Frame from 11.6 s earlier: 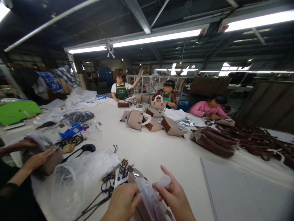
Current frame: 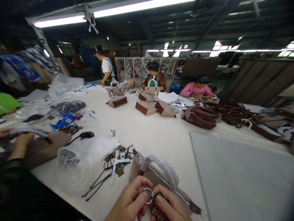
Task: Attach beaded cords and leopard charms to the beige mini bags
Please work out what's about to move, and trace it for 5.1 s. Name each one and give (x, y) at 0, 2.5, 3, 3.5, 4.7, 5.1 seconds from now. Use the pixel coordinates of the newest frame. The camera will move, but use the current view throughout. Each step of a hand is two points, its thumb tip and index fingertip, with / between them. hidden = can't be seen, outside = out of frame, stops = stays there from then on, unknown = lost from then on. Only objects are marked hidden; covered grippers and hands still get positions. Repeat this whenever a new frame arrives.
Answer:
beige mini bag with wrapped handles: (158, 183) (158, 183) (158, 183) (164, 192) (158, 189) (160, 190)
leopard charm with ring and beaded cord: (155, 206) outside outside outside (182, 216) (182, 219)
left hand: (151, 194)/(153, 193) (176, 218)/outside outside (177, 192)/(176, 189) (167, 182)/(169, 190) (167, 184)/(171, 192)

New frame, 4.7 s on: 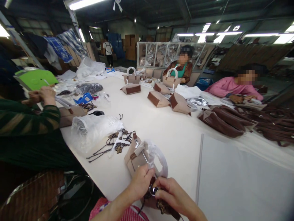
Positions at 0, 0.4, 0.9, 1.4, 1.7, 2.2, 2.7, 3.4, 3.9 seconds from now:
beige mini bag with wrapped handles: (145, 172) (146, 173) (145, 169) (145, 171) (145, 172) (149, 174) (152, 174) (151, 168) (154, 169)
leopard charm with ring and beaded cord: (158, 200) (158, 202) (162, 200) (163, 200) (166, 204) (167, 203) (163, 194) (171, 189) (165, 185)
left hand: (154, 168)/(154, 175) (154, 170)/(155, 178) (154, 170)/(154, 179) (156, 172)/(158, 180) (157, 177)/(160, 186) (158, 180)/(159, 187) (156, 178)/(157, 195) (153, 180)/(163, 178) (161, 176)/(168, 171)
right hand: (157, 194)/(157, 195) (157, 196)/(157, 196) (158, 193)/(156, 194) (162, 196)/(160, 200) (165, 202)/(166, 204) (160, 188)/(163, 194) (162, 182)/(160, 188) (171, 190)/(169, 175) (174, 191)/(172, 188)

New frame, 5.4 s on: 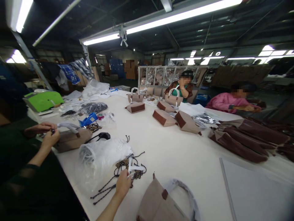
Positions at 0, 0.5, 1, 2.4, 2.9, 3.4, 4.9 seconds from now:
beige mini bag with wrapped handles: (161, 207) (161, 207) (161, 207) (161, 207) (161, 207) (161, 207) outside
bundle of white plastic tag fasteners: (130, 167) (129, 162) (139, 190) hidden hidden hidden hidden
left hand: (130, 176)/(131, 177) (129, 166)/(131, 165) (136, 167)/(136, 169) outside unknown

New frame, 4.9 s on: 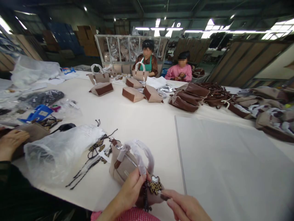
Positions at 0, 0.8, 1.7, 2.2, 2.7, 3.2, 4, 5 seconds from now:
leopard charm with ring and beaded cord: (155, 185) (149, 195) (143, 188) (141, 190) (141, 193) (141, 195) (140, 202) (146, 195)
small brown hang tag: (165, 197) (151, 180) (148, 192) (150, 193) (148, 195) (148, 197) (149, 198) (150, 197)
left hand: (145, 173)/(149, 179) (145, 169)/(148, 172) (139, 192)/(141, 188) (138, 193)/(142, 186) (138, 192)/(142, 184) (138, 196)/(142, 191) (137, 199)/(144, 198) (143, 202)/(146, 201)
right hand: (166, 198)/(158, 194) (154, 186)/(147, 179) (149, 192)/(144, 195) (151, 199)/(153, 209) (151, 197)/(152, 207) (151, 201)/(151, 208) (152, 205)/(151, 215) (154, 197)/(147, 196)

